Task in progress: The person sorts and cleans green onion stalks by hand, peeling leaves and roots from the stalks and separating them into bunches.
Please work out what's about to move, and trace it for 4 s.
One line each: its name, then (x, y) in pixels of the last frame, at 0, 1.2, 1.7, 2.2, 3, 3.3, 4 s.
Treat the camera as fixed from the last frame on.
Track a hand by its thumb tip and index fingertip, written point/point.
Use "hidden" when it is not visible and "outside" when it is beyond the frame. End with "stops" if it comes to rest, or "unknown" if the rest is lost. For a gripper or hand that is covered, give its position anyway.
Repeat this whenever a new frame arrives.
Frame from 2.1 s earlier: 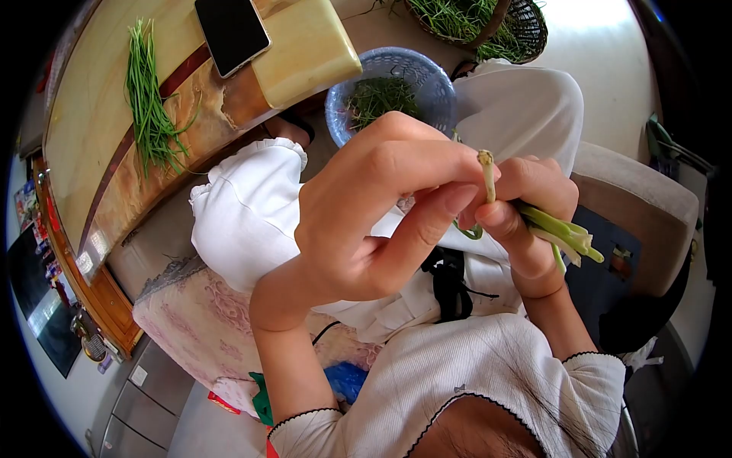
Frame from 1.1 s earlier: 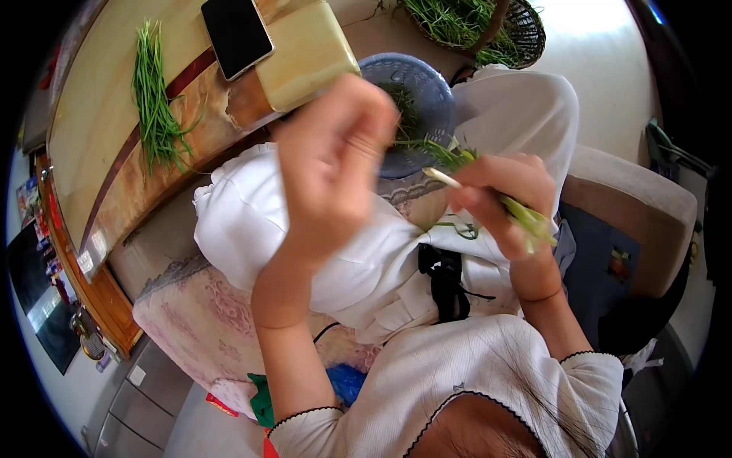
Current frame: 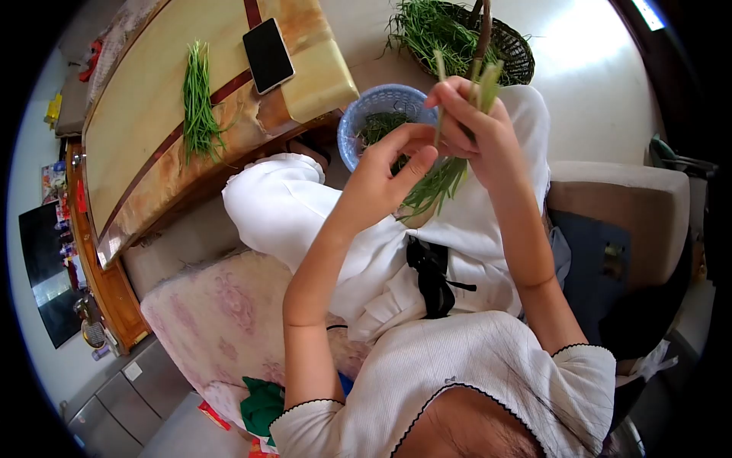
small bunch of peeled green onions: (467, 137) (350, 193) (144, 228) (193, 112) hidden hidden hidden
wicker basket with handle: (469, 48) (469, 48) (469, 48) (469, 48) (469, 48) (464, 37) (413, 55)
left hand: (430, 143)/(432, 136) (374, 201)/(361, 215) (146, 205)/(150, 227) (184, 92)/(169, 98) (356, 158)/(353, 137) (362, 153)/(361, 131) (356, 164)/(357, 136)
right hand: (452, 84)/(437, 99) (352, 79)/(327, 86) (477, 118)/(468, 120) (494, 113)/(483, 113) (477, 24)/(496, 26) (476, 13)/(481, 21) (427, 24)/(434, 31)

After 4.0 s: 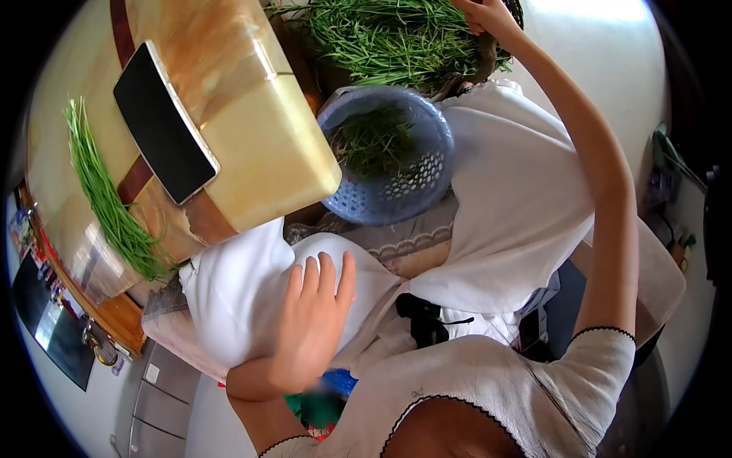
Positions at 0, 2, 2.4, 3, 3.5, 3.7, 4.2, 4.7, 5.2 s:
large bunch of untrimmed green onions: hidden (392, 53) (392, 53) (392, 53) (389, 40) (388, 30) (386, 7) (413, 0) (396, 27)
left hand: (348, 293)/(344, 253) (342, 293)/(338, 246) (340, 297)/(336, 248) (343, 287)/(336, 245) (344, 292)/(338, 242) (342, 294)/(338, 245) (347, 261)/(342, 229) (425, 45)/(435, 4) (400, 48)/(396, 36)
right hand: outside/(464, 4) (402, 35)/(400, 30) (417, 10)/outside (418, 58)/(414, 37) (409, 45)/(409, 38) (409, 43)/(414, 39) (390, 10)/(393, 21) (424, 31)/(432, 20) (430, 6)/(436, 5)

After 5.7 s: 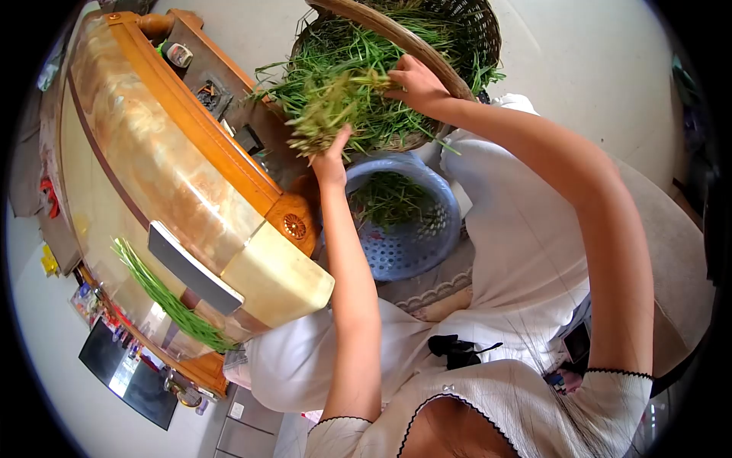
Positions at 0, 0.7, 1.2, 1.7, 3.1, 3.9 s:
wicker basket with handle: (398, 62) (398, 62) (398, 62) (393, 62) (365, 65) (365, 65)
large bunch of untrimmed green onions: (332, 110) (317, 123) (292, 134) (302, 141) (360, 396) (348, 399)
left hand: (342, 126)/(333, 116) (338, 133)/(319, 117) (292, 133)/(292, 126) (313, 139)/(300, 132) (367, 382)/(360, 376) (357, 383)/(348, 373)
right hand: (392, 90)/(386, 76) (366, 106)/(357, 87) (401, 101)/(375, 96) (392, 42)/(400, 35) (428, 252)/(420, 233) (414, 377)/(397, 362)

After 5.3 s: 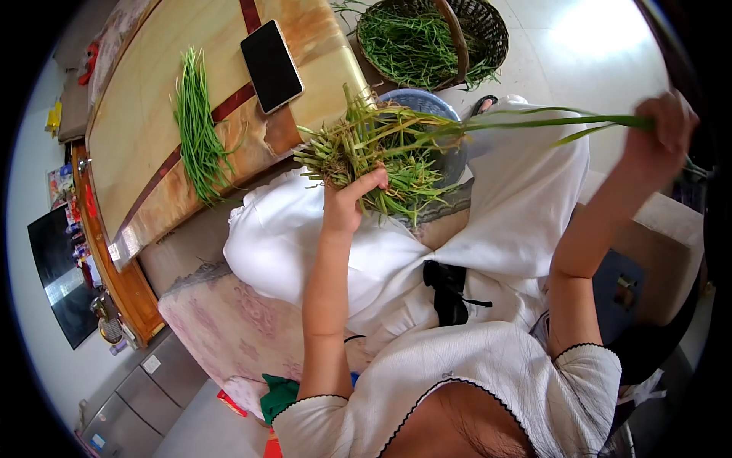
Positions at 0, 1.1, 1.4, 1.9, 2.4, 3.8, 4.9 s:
large bunch of untrimmed green onions: (368, 160) (369, 157) (361, 156) (348, 155) (342, 156) (328, 166) (346, 179)
thin bunch of long green onion stalks: (595, 119) (458, 123) (462, 172) (531, 152) (447, 150) (515, 95) (443, 131)
left hand: (378, 170)/(376, 160) (385, 171)/(381, 160) (378, 165)/(373, 156) (361, 159)/(354, 149) (353, 162)/(349, 156) (336, 160)/(332, 155) (349, 197)/(345, 182)
right hand: (687, 120)/(681, 147) (420, 128)/(428, 117) (426, 180)/(431, 175) (562, 131)/(550, 130) (429, 151)/(429, 138) (548, 60)/(527, 56) (403, 135)/(401, 119)

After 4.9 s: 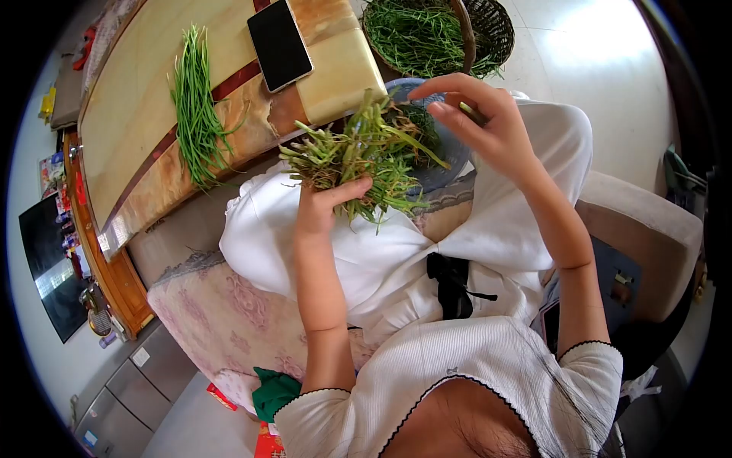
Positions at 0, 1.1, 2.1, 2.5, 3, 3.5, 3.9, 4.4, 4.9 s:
large bunch of untrimmed green onions: (359, 160) (357, 156) (364, 158) (373, 166) (378, 169) (372, 167) (373, 164) (356, 162) (374, 196)
thin bunch of long green onion stalks: (471, 113) (504, 73) (489, 92) (443, 112) (442, 108) (433, 100) (504, 70) (628, 78) (491, 121)
left hand: (362, 179)/(358, 163) (371, 170)/(367, 154) (376, 178)/(368, 157) (391, 189)/(386, 163) (398, 194)/(393, 166) (390, 186)/(384, 163) (387, 183)/(382, 161) (365, 178)/(358, 154) (378, 219)/(364, 176)
right hand: (431, 114)/(428, 99) (509, 52)/(496, 46) (454, 106)/(438, 68) (409, 106)/(402, 92) (406, 102)/(403, 99) (412, 80)/(407, 92) (566, 12)/(525, 30) unknown

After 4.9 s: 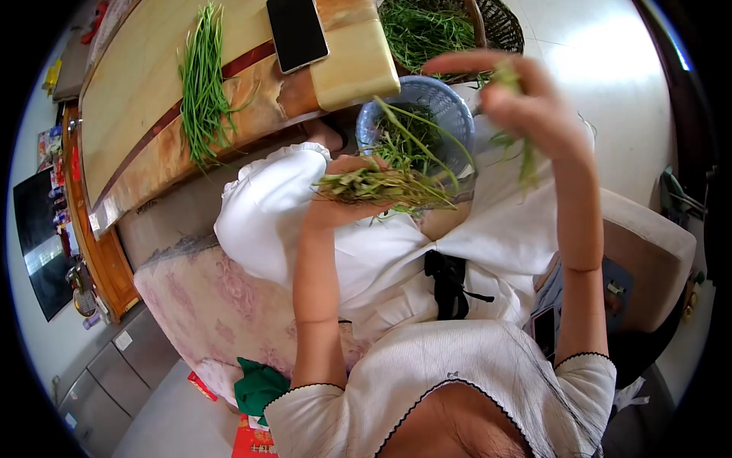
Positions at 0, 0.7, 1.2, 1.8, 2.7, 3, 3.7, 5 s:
large bunch of untrimmed green onions: (382, 183) (364, 170) (318, 183) (281, 185) (304, 175) (333, 177) (336, 190) (312, 168)
thin bunch of long green onion stalks: (512, 112) (525, 136) (597, 148) (472, 126) (505, 97) (453, 129) (446, 151) (616, 103)
left hand: (384, 207)/(374, 162) (385, 182)/(384, 147) (328, 179)/(321, 151) (254, 177)/(263, 186) (306, 175)/(312, 175) (355, 190)/(340, 160) (375, 209)/(349, 166) (330, 161)/(320, 151)
right hand: (490, 100)/(457, 73) (515, 95)/(502, 94) (668, 126)/(649, 96) (453, 120)/(450, 110) (525, 43)/(486, 57) (425, 113)/(414, 100) (428, 135)/(429, 131) unknown

